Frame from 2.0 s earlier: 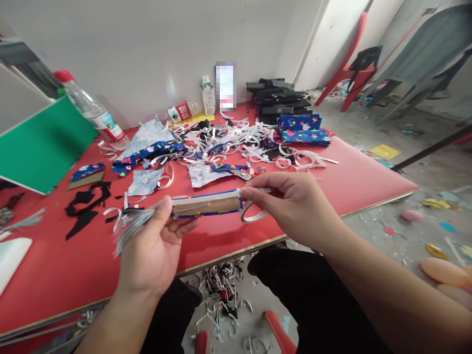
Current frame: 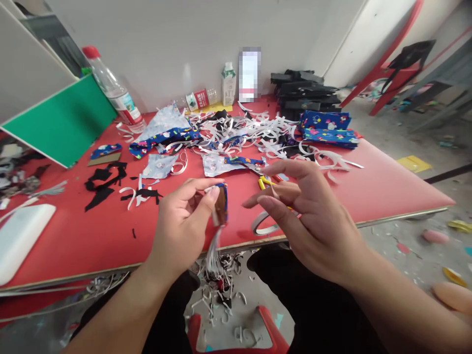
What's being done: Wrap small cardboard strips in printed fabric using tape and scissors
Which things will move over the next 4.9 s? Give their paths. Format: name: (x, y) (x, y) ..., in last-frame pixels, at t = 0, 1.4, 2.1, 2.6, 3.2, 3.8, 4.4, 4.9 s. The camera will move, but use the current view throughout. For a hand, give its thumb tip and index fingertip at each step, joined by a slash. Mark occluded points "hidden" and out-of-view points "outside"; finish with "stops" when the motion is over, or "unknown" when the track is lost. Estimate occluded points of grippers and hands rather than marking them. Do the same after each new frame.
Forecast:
fabric-edged cardboard strip with tassel: (221, 205) (245, 208) (244, 212) (246, 215) (242, 216) (227, 195) (226, 199) (236, 214)
white tape roll: (265, 223) (275, 252) (275, 249) (277, 251) (265, 248) (281, 211) (272, 208) (256, 215)
left hand: (221, 186)/(225, 186) (250, 206)/(260, 198) (250, 209)/(261, 201) (253, 211)/(261, 200) (244, 203)/(248, 201) unknown
right hand: (263, 198)/(257, 180) (254, 207)/(243, 178) (243, 203)/(230, 197) (246, 206)/(226, 198) (245, 208)/(222, 192) (255, 187)/(271, 206) (255, 188)/(256, 191) (244, 205)/(240, 206)

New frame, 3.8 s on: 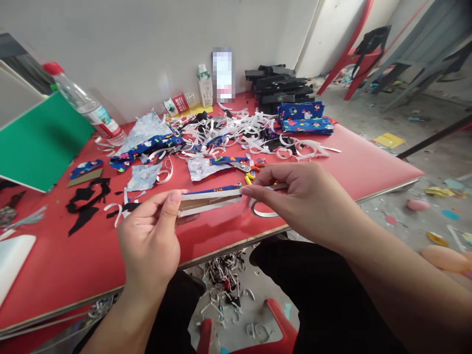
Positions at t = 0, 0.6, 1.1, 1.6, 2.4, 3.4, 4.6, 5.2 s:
fabric-edged cardboard strip with tassel: (210, 200) (210, 204) (221, 218) (225, 224) (209, 236) (222, 233) stops
white tape roll: (265, 207) (257, 206) (243, 214) (246, 196) (252, 172) (226, 185) stops
right hand: (236, 188)/(255, 204) (236, 189)/(240, 192) (228, 207)/(225, 209) (229, 214)/(232, 215) (260, 149)/(250, 127) (218, 207)/(214, 208) (221, 206)/(223, 210) (223, 205)/(225, 209)

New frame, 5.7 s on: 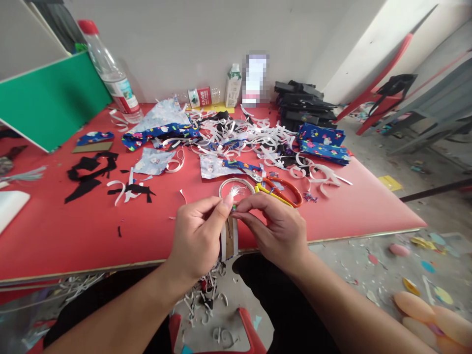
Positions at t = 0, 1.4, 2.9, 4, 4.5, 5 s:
fabric-edged cardboard strip with tassel: (229, 235) (222, 234) (236, 211) (225, 221) (224, 214) (166, 203)
left hand: (233, 196)/(225, 226) (228, 194)/(227, 207) unknown
right hand: (236, 209)/(237, 213) (231, 209)/(228, 215) (231, 240)/(224, 246) (231, 222)/(223, 224) (233, 228)/(228, 234) (248, 282)/(256, 310)

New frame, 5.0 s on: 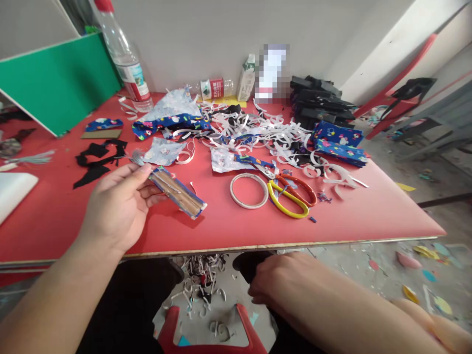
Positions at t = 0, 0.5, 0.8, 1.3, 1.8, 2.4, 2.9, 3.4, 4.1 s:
fabric-edged cardboard strip with tassel: (178, 193) (228, 225) (234, 221) (230, 226) (220, 227) stops
blue printed fabric piece: (226, 160) (226, 160) (226, 160) (226, 160) (225, 161) (248, 264) (235, 258) (227, 248) (225, 245)
left hand: (155, 163)/(152, 164) (210, 195)/(204, 200) (206, 192)/(200, 198) (196, 227)/(185, 239) (185, 193)/(184, 174) (257, 248)/(246, 243) (222, 253)/(208, 221) (214, 250)/(216, 229) (208, 245)/(220, 222)
right hand: (260, 279)/(269, 308) (219, 244)/(226, 203) (244, 231)/(232, 201) (246, 233)/(231, 212) (231, 174)/(230, 163) (239, 216)/(240, 227) (225, 215)/(233, 226) (221, 212)/(228, 223) (221, 210)/(228, 222)

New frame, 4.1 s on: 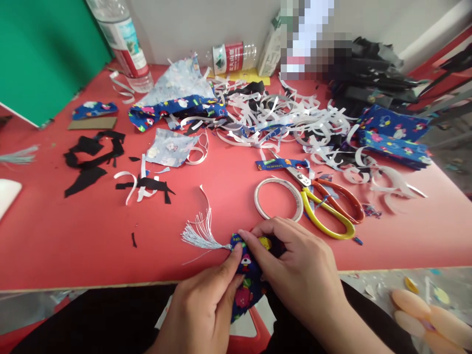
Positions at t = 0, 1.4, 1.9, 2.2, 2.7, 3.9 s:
fabric-edged cardboard strip with tassel: (242, 244) (242, 244) (242, 244) (242, 244) (242, 244) (260, 266)
blue printed fabric piece: (251, 272) (278, 260) (303, 260) (291, 261) (284, 268) hidden
left hand: (232, 275)/(245, 246) (256, 286)/(260, 247) (279, 291)/(283, 243) (271, 287)/(289, 246) (257, 300)/(282, 244) (346, 282)/(306, 246)
right hand: (245, 228)/(254, 242) (292, 233)/(293, 229) (316, 227)/(313, 224) (303, 276)/(290, 250) (308, 281)/(286, 254) (275, 345)/(271, 288)

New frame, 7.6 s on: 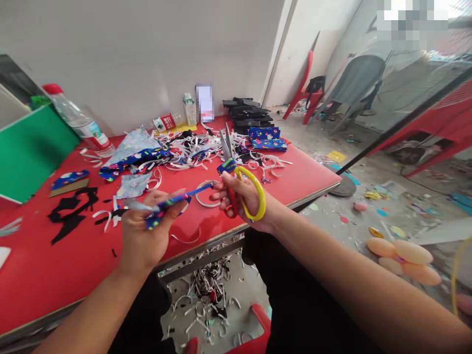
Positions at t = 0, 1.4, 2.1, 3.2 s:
fabric-edged cardboard strip with tassel: (168, 205) (209, 232) (208, 225) (186, 219)
blue printed fabric piece: (166, 208) (203, 234) (200, 227) (188, 231)
scissors with yellow and red handles: (235, 177) (226, 190) (231, 190) (243, 216)
narrow blue fabric scrap: (227, 165) (166, 185) (182, 201) hidden
left hand: (184, 203)/(184, 196) (168, 185)/(165, 168) (170, 192)/(182, 181) (194, 208)/(194, 218)
right hand: (219, 172)/(219, 188) (205, 212)/(208, 197) (208, 208)/(208, 193) (238, 241)/(246, 223)

